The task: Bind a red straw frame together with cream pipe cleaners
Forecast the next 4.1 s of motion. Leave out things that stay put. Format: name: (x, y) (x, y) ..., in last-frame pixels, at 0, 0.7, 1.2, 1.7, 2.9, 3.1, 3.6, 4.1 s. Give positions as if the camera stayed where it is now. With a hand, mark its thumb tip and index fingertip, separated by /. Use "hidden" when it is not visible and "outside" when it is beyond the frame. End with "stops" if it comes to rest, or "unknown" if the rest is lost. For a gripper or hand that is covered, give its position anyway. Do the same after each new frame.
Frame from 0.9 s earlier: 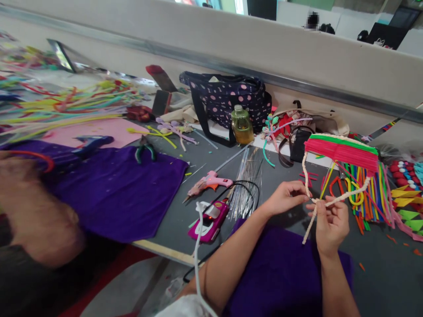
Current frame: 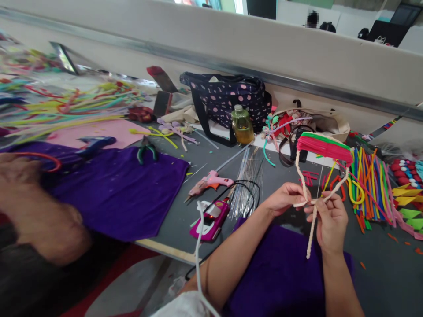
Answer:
red and green straw frame with cream pipe cleaner handle: (324, 151) (323, 153) (318, 154) (315, 156) (345, 160) (346, 157) (344, 156) (335, 154)
left hand: (306, 201)/(308, 202) (309, 200)/(311, 200) (311, 203)/(313, 200) (309, 204)/(312, 200) (313, 194)/(305, 196) (315, 197)/(306, 196) (312, 198)/(313, 197) (312, 200)/(312, 202)
right hand: (318, 200)/(324, 195) (319, 200)/(323, 196) (316, 200)/(320, 195) (316, 199)/(319, 195) (311, 208)/(317, 206) (316, 206)/(322, 205) (317, 204)/(325, 203) (322, 202)/(328, 199)

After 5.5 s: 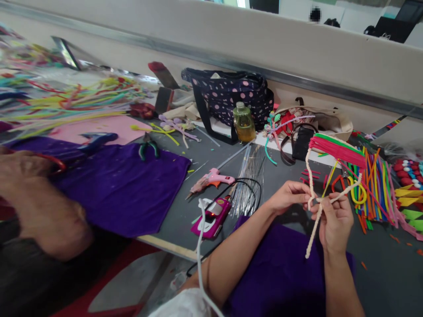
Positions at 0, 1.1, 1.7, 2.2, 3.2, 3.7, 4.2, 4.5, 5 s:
red and green straw frame with cream pipe cleaner handle: (336, 153) (329, 154) (331, 156) (343, 160) (344, 154) (346, 155) (324, 155) (312, 156) (302, 158)
left hand: (312, 199)/(313, 199) (312, 204)/(311, 197) (316, 201)/(313, 199) (314, 196)/(305, 195) (314, 191)/(313, 198) (311, 192)/(314, 198) (312, 202)/(316, 200) stops
right hand: (325, 199)/(331, 197) (321, 199)/(327, 197) (321, 200)/(327, 198) (313, 207)/(316, 205) (322, 201)/(329, 200) (322, 201)/(329, 201) (322, 199)/(326, 198) (318, 200)/(321, 197) (316, 201)/(317, 197)

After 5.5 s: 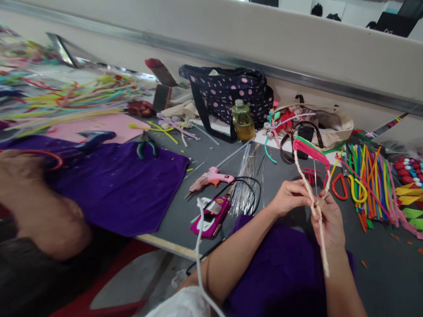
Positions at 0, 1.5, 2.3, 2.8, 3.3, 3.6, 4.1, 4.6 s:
red and green straw frame with cream pipe cleaner handle: (312, 153) (337, 156) (334, 156) (350, 155) (339, 155) (339, 152) (345, 150) (346, 152)
left hand: (315, 205)/(315, 201) (309, 196)/(310, 195) (315, 197)/(313, 195) (318, 197)/(311, 195) (309, 197)/(309, 199) (313, 197)/(315, 198) (314, 191)/(315, 199) (312, 195)/(315, 194)
right hand: (318, 199)/(321, 197) (311, 205)/(316, 203) (327, 197)/(331, 196) (323, 200)/(330, 201) (313, 203)/(319, 203) (319, 199)/(327, 200) stops

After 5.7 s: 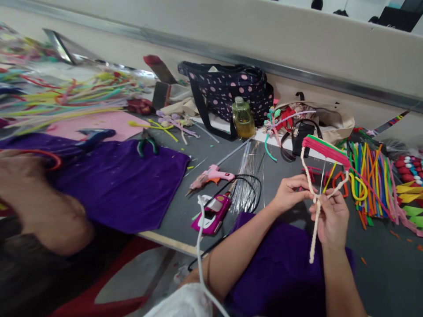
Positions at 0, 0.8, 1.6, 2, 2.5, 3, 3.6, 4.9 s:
red and green straw frame with cream pipe cleaner handle: (327, 152) (342, 153) (346, 150) (327, 155) (327, 153) (356, 154) (335, 153) (325, 150)
left hand: (317, 198)/(317, 194) (314, 190)/(313, 187) (309, 184)/(306, 193) (315, 195)/(317, 193) (317, 196)/(315, 194) (317, 190)/(311, 192) (314, 193)/(313, 191) (310, 191)/(303, 198)
right hand: (322, 195)/(327, 195) (319, 197)/(327, 198) (320, 198)/(328, 199) (324, 194)/(329, 193) (323, 195)/(328, 194) (319, 200)/(325, 201) (323, 194)/(330, 193) (311, 201)/(314, 199)

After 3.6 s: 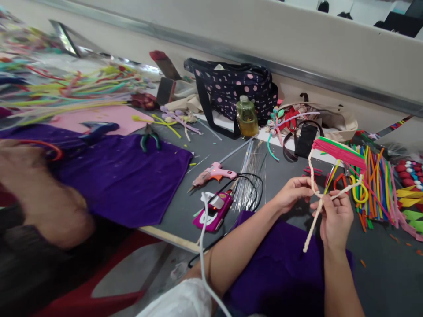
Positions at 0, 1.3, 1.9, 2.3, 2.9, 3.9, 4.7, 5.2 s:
red and green straw frame with cream pipe cleaner handle: (338, 155) (328, 152) (321, 156) (319, 155) (347, 153) (312, 173) (310, 180) (306, 181)
left hand: (317, 194)/(316, 192) (313, 192)/(305, 198) (317, 198)/(316, 196) (319, 199)/(317, 196) (316, 188)/(311, 190) (296, 168)/(301, 164) (298, 168)/(302, 169) (293, 167)/(296, 171)
right hand: (325, 195)/(332, 195) (313, 201)/(316, 199) (323, 195)/(326, 195) (321, 196)/(324, 195) (320, 197)/(326, 198) (334, 178)/(333, 180) (329, 177)/(329, 185) (327, 177)/(325, 184)

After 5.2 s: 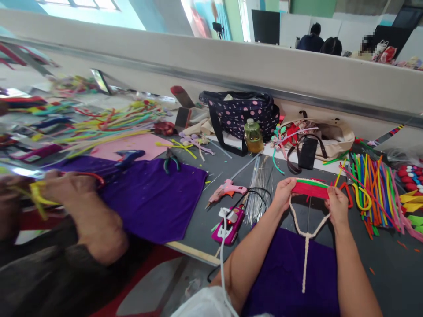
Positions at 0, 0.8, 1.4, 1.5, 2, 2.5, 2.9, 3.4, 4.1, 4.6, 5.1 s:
red and green straw frame with cream pipe cleaner handle: (310, 191) (315, 190) (313, 186) (312, 185) (309, 179) (309, 181) (312, 180) (313, 182) (306, 180) (322, 176) (300, 185)
left hand: (297, 179)/(300, 182) (302, 184)/(302, 187) (298, 183)/(295, 183) (296, 182)/(294, 182) (284, 175)/(290, 174) (287, 178)/(289, 179) (290, 175)/(292, 177) (293, 177)/(295, 176) (288, 178)/(288, 178) (289, 170)/(293, 169) (276, 170)/(299, 169)
right hand: (329, 186)/(328, 193) (334, 186)/(332, 189) (333, 188)/(332, 186) (330, 188)/(332, 185) (329, 189)/(332, 179) (332, 186)/(333, 183) (332, 185)/(335, 184) (333, 184)/(335, 185) (335, 185)/(329, 185) (333, 173)/(333, 175) (332, 182)/(331, 179)

